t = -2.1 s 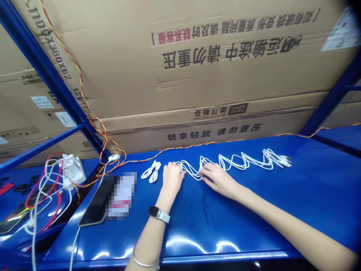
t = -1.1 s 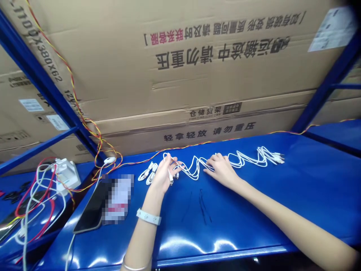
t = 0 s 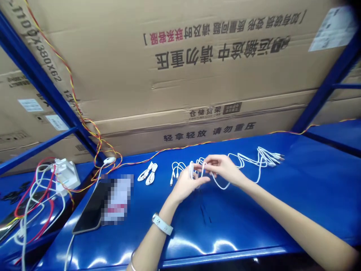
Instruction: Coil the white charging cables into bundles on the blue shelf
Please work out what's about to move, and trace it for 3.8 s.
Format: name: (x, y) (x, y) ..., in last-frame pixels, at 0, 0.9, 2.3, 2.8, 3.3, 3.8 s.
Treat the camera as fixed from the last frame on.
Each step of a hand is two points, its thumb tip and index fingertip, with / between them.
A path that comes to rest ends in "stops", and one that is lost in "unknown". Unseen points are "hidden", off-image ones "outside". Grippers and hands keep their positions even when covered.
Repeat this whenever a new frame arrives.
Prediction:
white charging cable: (204, 169) (201, 173) (191, 173) (193, 177) (202, 176) (201, 176)
left hand: (208, 175)/(204, 168) (189, 162)/(187, 164) (193, 162)/(196, 166) (191, 160)/(195, 169) (217, 185)/(213, 178) (210, 182)/(211, 179)
right hand: (203, 166)/(203, 168) (226, 172)/(221, 172) (209, 177)/(205, 171) (211, 170)/(209, 172) (207, 172)/(206, 173) (201, 169)/(202, 174)

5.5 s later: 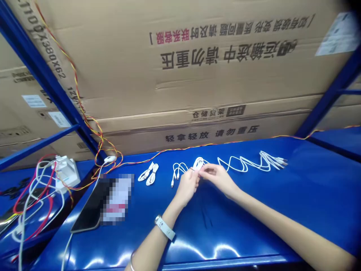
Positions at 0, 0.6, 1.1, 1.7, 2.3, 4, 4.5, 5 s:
white charging cable: (198, 165) (217, 177) (203, 167) (202, 170) (201, 177) (153, 158) (163, 167) (160, 174)
left hand: (200, 167)/(199, 174) (215, 183)/(210, 189) (203, 171)/(199, 175) (196, 175)/(193, 175) (197, 179)/(197, 177) (158, 158)/(160, 162) (161, 169)/(161, 169) (181, 168)/(179, 171)
right hand: (199, 171)/(200, 174) (208, 172)/(206, 176) (210, 174)/(207, 179) (202, 178)/(205, 183) (204, 175)/(204, 180) (205, 168)/(204, 170) (206, 172)/(197, 169) (204, 174)/(198, 176)

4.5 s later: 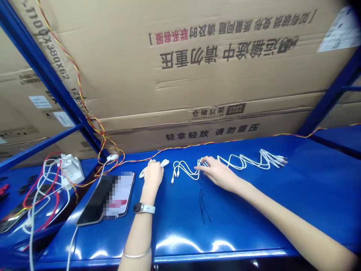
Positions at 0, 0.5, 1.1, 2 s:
white charging cable: hidden (183, 166) (190, 166) (197, 169)
left hand: (161, 167)/(161, 167) (181, 166)/(179, 169) (185, 158)/(186, 160) (196, 162)/(193, 160)
right hand: (206, 170)/(196, 167) (203, 171)/(197, 173) (199, 181)/(189, 175) (209, 160)/(210, 161)

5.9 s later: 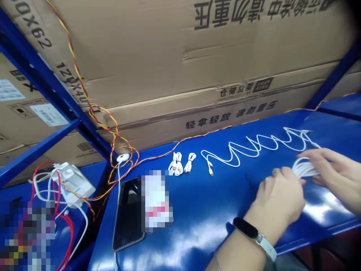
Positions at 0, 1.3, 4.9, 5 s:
white charging cable: (305, 168) (253, 151) hidden (271, 163)
left hand: (302, 179)/(291, 172) (256, 157)/(255, 158) unknown

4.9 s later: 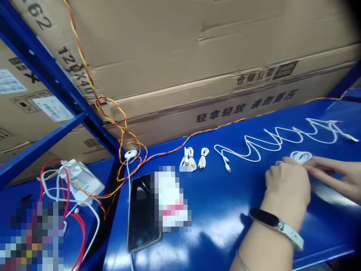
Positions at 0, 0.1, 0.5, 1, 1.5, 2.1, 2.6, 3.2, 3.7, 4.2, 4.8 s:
white charging cable: hidden (302, 157) (316, 157) (308, 154) (294, 150) (297, 154) (294, 163) (209, 153) (208, 153) (211, 154) (212, 159)
white charging cable: (279, 139) (279, 139) (279, 139) (279, 139) (279, 139) (279, 139) (279, 139) (279, 139) (279, 139) (279, 139) (239, 150)

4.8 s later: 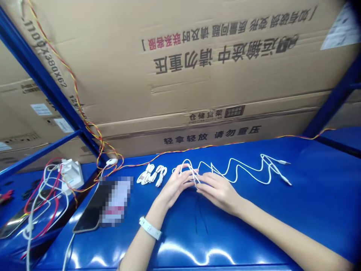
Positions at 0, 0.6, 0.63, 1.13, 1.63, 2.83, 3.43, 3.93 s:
white charging cable: (195, 173) (195, 179) (195, 180) (198, 183) (204, 184) (226, 181) (235, 186) (240, 190)
left hand: (189, 171)/(192, 166) (180, 167)/(186, 163) (181, 168)/(186, 163) (196, 173)/(197, 175) (204, 189)/(208, 182) (212, 180)/(213, 175) (217, 189)/(218, 181) (225, 195)/(221, 184)
right hand: (201, 191)/(194, 188) (207, 178)/(202, 171) (207, 178)/(202, 172) (205, 174)/(204, 177) (205, 177)/(203, 173) (208, 191)/(206, 187) (224, 178)/(228, 179) (233, 190)/(235, 192)

